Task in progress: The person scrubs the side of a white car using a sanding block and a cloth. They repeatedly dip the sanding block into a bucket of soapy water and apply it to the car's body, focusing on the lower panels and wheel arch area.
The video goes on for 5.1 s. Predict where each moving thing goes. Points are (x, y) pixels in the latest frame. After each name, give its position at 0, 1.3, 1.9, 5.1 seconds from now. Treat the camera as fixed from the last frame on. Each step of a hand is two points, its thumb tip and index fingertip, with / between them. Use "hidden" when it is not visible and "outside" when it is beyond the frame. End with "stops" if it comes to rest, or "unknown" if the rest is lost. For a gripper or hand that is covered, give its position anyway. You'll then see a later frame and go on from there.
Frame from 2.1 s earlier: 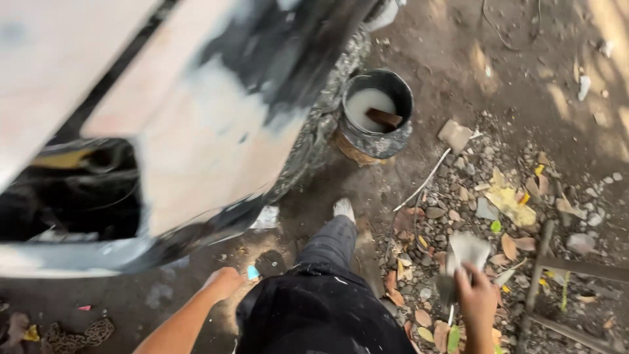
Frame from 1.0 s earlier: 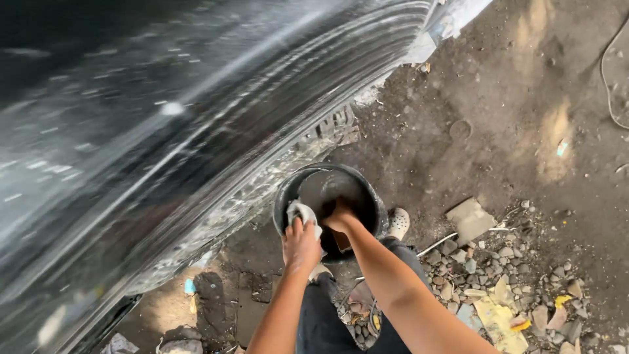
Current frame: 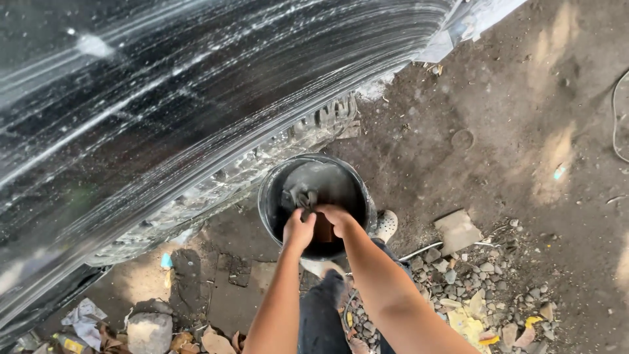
brown wooden sanding block: (323, 228) (320, 255) (255, 294) hidden
light gray cloth: (302, 198) (299, 227) (267, 252) hidden
small gray sandpaper sheet: hidden hidden (288, 269) outside
left hand: (314, 212)/(302, 205) (285, 240)/(277, 233) (326, 321)/(282, 275) outside
right hand: (315, 205)/(312, 211) (344, 233)/(349, 217) (313, 262)/(292, 256) unknown

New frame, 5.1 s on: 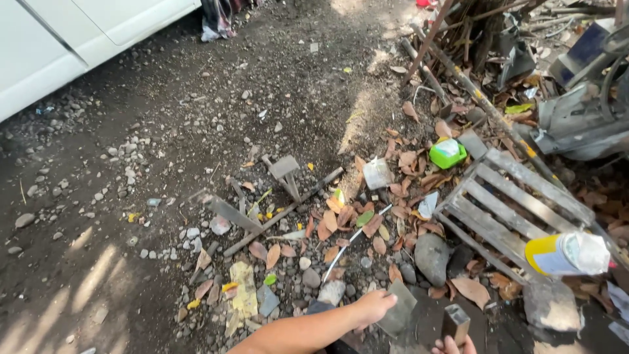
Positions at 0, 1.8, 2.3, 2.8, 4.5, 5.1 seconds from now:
brown wooden sanding block: hidden hidden hidden (477, 313) hidden outside
small gray sandpaper sheet: (398, 309) (379, 237) (390, 243) (398, 229) (463, 297) outside
left hand: (397, 298)/(397, 301) (377, 224)/(381, 229) (383, 239)/(386, 229) (387, 232)/(395, 220) (450, 311)/(464, 295) (457, 337)/outside

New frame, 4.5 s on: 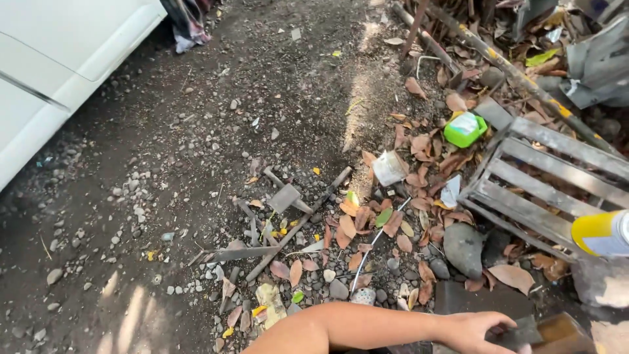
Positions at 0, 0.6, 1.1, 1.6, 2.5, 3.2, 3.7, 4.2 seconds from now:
small gray sandpaper sheet: (518, 334) outside outside outside outside outside outside outside
left hand: outside/(518, 329) outside outside outside outside outside outside outside

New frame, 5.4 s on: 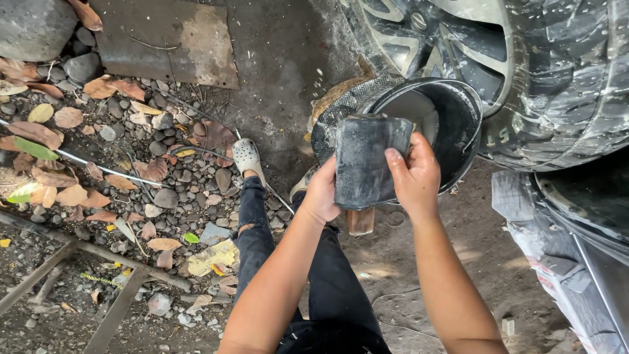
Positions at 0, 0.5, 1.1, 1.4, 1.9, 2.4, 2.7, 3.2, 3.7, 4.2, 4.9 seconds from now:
brown wooden sanding block: (361, 187) (347, 160) (347, 163) (341, 173) (330, 182) (337, 179) (331, 173) (336, 165) (342, 178) (336, 174) (335, 187)
bunch of dark sandpaper sheets: (371, 160) (350, 152) (348, 159) (360, 152) (341, 162) (359, 160) (332, 166) (338, 177) (334, 171) (353, 173) (347, 170)
left hand: (340, 153)/(359, 147) (340, 155)/(344, 133) (347, 158)/(330, 137) (319, 149)/(328, 132) (306, 150)/(329, 144) (307, 145)/(331, 137) (314, 147)/(336, 137) (319, 150)/(337, 145) (319, 160)/(335, 157) (319, 155)/(332, 150) (316, 160)/(335, 158)
right hand: (389, 150)/(393, 135) (349, 176)/(364, 144) (359, 170)/(362, 144) (403, 156)/(399, 142) (381, 158)/(381, 143) (394, 166)/(390, 163) (338, 215)/(336, 211) (379, 194)/(374, 178) (381, 163)/(383, 146) (377, 183)/(385, 177) (386, 187)/(380, 172)

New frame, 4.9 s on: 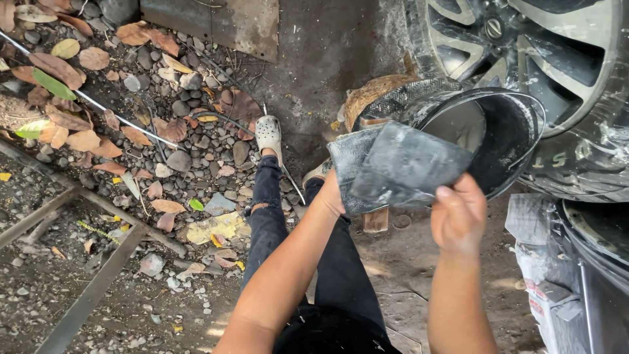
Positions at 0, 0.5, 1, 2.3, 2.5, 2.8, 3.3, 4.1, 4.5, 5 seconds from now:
brown wooden sanding block: (374, 182) (382, 178) (379, 175) (380, 180) (379, 178) (378, 178) (374, 173) (367, 210) (296, 225) (74, 253)
bunch of dark sandpaper sheets: (395, 167) (384, 179) (377, 173) (383, 177) (381, 177) (379, 178) (380, 178) (374, 181) (258, 199) outside
left hand: (361, 152)/(380, 153) (371, 160)/(383, 160) (370, 158)/(383, 156) (378, 158)/(393, 151) (381, 159)/(395, 150) (378, 163)/(390, 154) (371, 159)/(377, 147) (342, 164)/(366, 166) (246, 173)/(274, 166) outside
right hand: (439, 191)/(435, 175) (418, 182)/(412, 169) (396, 170)/(418, 146) (406, 161)/(424, 144) (396, 164)/(414, 143) (388, 167)/(405, 146) (394, 177)/(412, 171) (387, 177)/(398, 155) (250, 205)/(256, 185) outside

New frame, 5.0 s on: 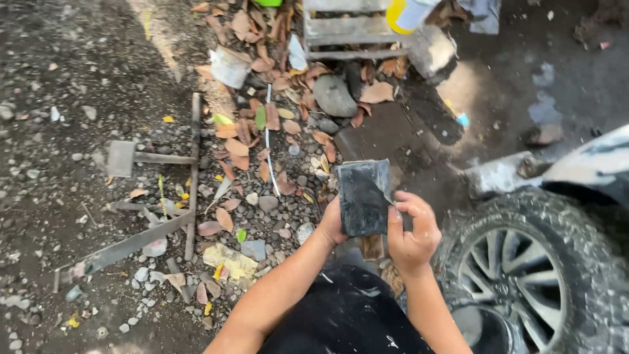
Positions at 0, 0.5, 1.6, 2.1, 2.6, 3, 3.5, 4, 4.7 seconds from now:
brown wooden sanding block: (369, 226) (308, 151) outside outside outside outside outside outside outside
bunch of dark sandpaper sheets: (364, 198) (290, 124) outside outside outside outside outside outside outside
left hand: (351, 188)/(370, 190) (274, 119)/(294, 109) outside outside outside outside outside outside outside
right hand: (393, 206)/(400, 205) (307, 98)/(311, 92) outside outside outside outside outside outside outside

